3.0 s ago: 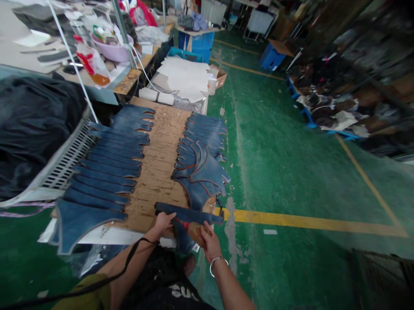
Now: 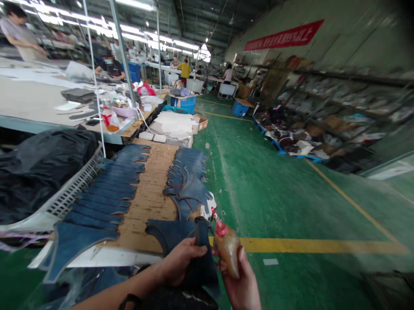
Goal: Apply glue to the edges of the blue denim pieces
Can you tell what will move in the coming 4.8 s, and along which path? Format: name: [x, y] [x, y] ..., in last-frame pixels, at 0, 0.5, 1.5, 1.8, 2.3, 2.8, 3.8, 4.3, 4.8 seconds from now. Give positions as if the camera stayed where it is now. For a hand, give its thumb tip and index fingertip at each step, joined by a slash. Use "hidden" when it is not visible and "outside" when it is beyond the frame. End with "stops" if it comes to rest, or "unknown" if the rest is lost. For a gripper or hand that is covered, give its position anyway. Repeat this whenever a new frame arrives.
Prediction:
glue squeeze bottle with red nozzle: [227, 247] [259, 276] [245, 278] [217, 264] [191, 226] [188, 220] [204, 230] hidden hidden
blue denim piece: [199, 261] [207, 276] [242, 297] [197, 253] [179, 218] [178, 214] [168, 220] stops
blue denim piece: [193, 189] [193, 189] [193, 189] [193, 189] [193, 189] [193, 189] [200, 188] [188, 191] [187, 244]
left hand: [209, 248]/[213, 252] [216, 248]/[212, 257] [201, 215]/[202, 211] [174, 221]/[174, 219] [166, 209]/[168, 207] [161, 207]/[161, 209] [199, 189]/[196, 181] [189, 187]/[189, 194] [196, 238]/[199, 235]
right hand: [242, 250]/[232, 243] [273, 293]/[272, 278] [260, 275]/[241, 263] [229, 256]/[217, 242] [196, 220]/[197, 219] [191, 214]/[193, 215] [211, 226]/[207, 226] unknown

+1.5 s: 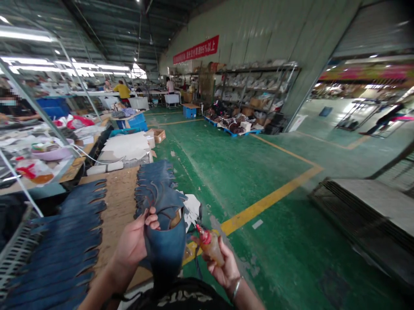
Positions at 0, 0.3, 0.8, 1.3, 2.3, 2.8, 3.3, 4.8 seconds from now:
glue squeeze bottle with red nozzle: [211, 246] [190, 251] [171, 236] [169, 233] [184, 232] hidden hidden [211, 235]
blue denim piece: [165, 250] [152, 245] [150, 233] [151, 230] [140, 242] stops
blue denim piece: [168, 196] [168, 196] [168, 196] [168, 196] [172, 197] [154, 204] [156, 250] [161, 272]
left hand: [154, 216]/[152, 212] [141, 239]/[139, 237] [141, 235]/[143, 232] [137, 238]/[138, 238] [172, 199]/[167, 193] [154, 201]/[158, 207] [163, 240]/[168, 237] [171, 234]/[175, 241]
right hand: [218, 237]/[207, 237] [196, 238]/[187, 234] [173, 228]/[176, 227] [170, 226]/[174, 225] [189, 225]/[187, 228] unknown

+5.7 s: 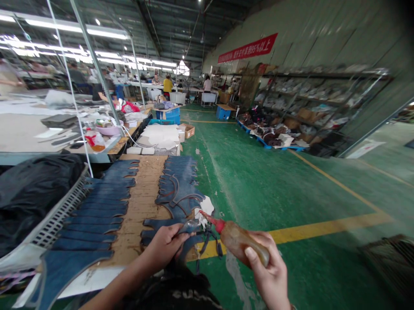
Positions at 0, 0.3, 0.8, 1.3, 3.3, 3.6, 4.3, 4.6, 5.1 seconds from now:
glue squeeze bottle with red nozzle: [240, 241] [241, 243] [233, 253] [231, 247] [206, 239] [199, 232] [217, 227] [220, 225] [213, 230]
blue denim piece: [179, 254] [170, 246] [155, 241] [158, 239] [193, 252] [179, 244] [168, 231] [169, 238] [165, 234]
left hand: [188, 233]/[191, 238] [175, 229]/[185, 222] [171, 227]/[183, 222] [172, 228]/[184, 223] unknown
right hand: [245, 248]/[245, 240] [251, 247]/[247, 238] [245, 254]/[239, 247] [241, 247]/[238, 242] [223, 235]/[215, 219] [214, 227]/[209, 210] [223, 234]/[225, 228] [224, 233]/[226, 226] [219, 239]/[221, 230]

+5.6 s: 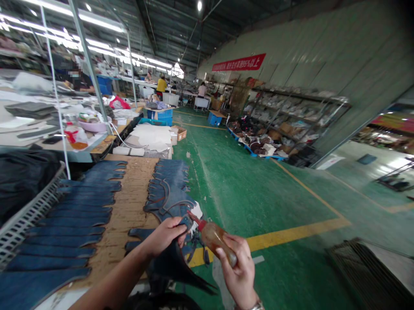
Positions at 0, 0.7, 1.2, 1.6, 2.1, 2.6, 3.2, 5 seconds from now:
glue squeeze bottle with red nozzle: [215, 240] [227, 250] [238, 250] [235, 259] [238, 254] [229, 263] [237, 255] [231, 240]
blue denim piece: [173, 263] [181, 263] [183, 267] [177, 248] [155, 235] [176, 241] [177, 239] [174, 237]
left hand: [190, 226]/[183, 234] [190, 223]/[187, 229] [191, 229]/[186, 241] [181, 226]/[192, 225] [180, 227]/[190, 226] [182, 230]/[192, 228] [182, 227]/[191, 225] [183, 213]/[179, 221]
right hand: [221, 251]/[223, 243] [234, 260]/[235, 251] [249, 253]/[246, 245] [246, 261]/[241, 254] [245, 253]/[242, 247] [241, 261]/[235, 254] [246, 255]/[242, 248] [237, 241]/[234, 234]

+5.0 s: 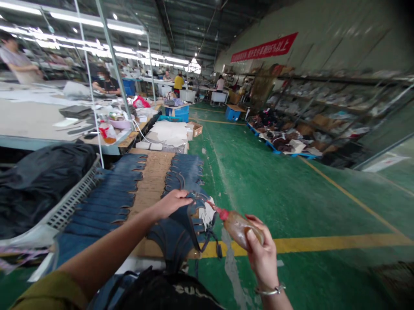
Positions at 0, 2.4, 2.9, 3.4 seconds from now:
glue squeeze bottle with red nozzle: [241, 230] [187, 220] [201, 233] [193, 230]
blue denim piece: [183, 216] [172, 203] [182, 196] [182, 196]
left hand: [194, 200]/[190, 207] [162, 204]/[163, 203] [194, 188]/[190, 182] [194, 180]/[190, 180]
right hand: [247, 232]/[245, 225] [190, 214]/[193, 215] [209, 228]/[205, 230] [201, 229]/[199, 228]

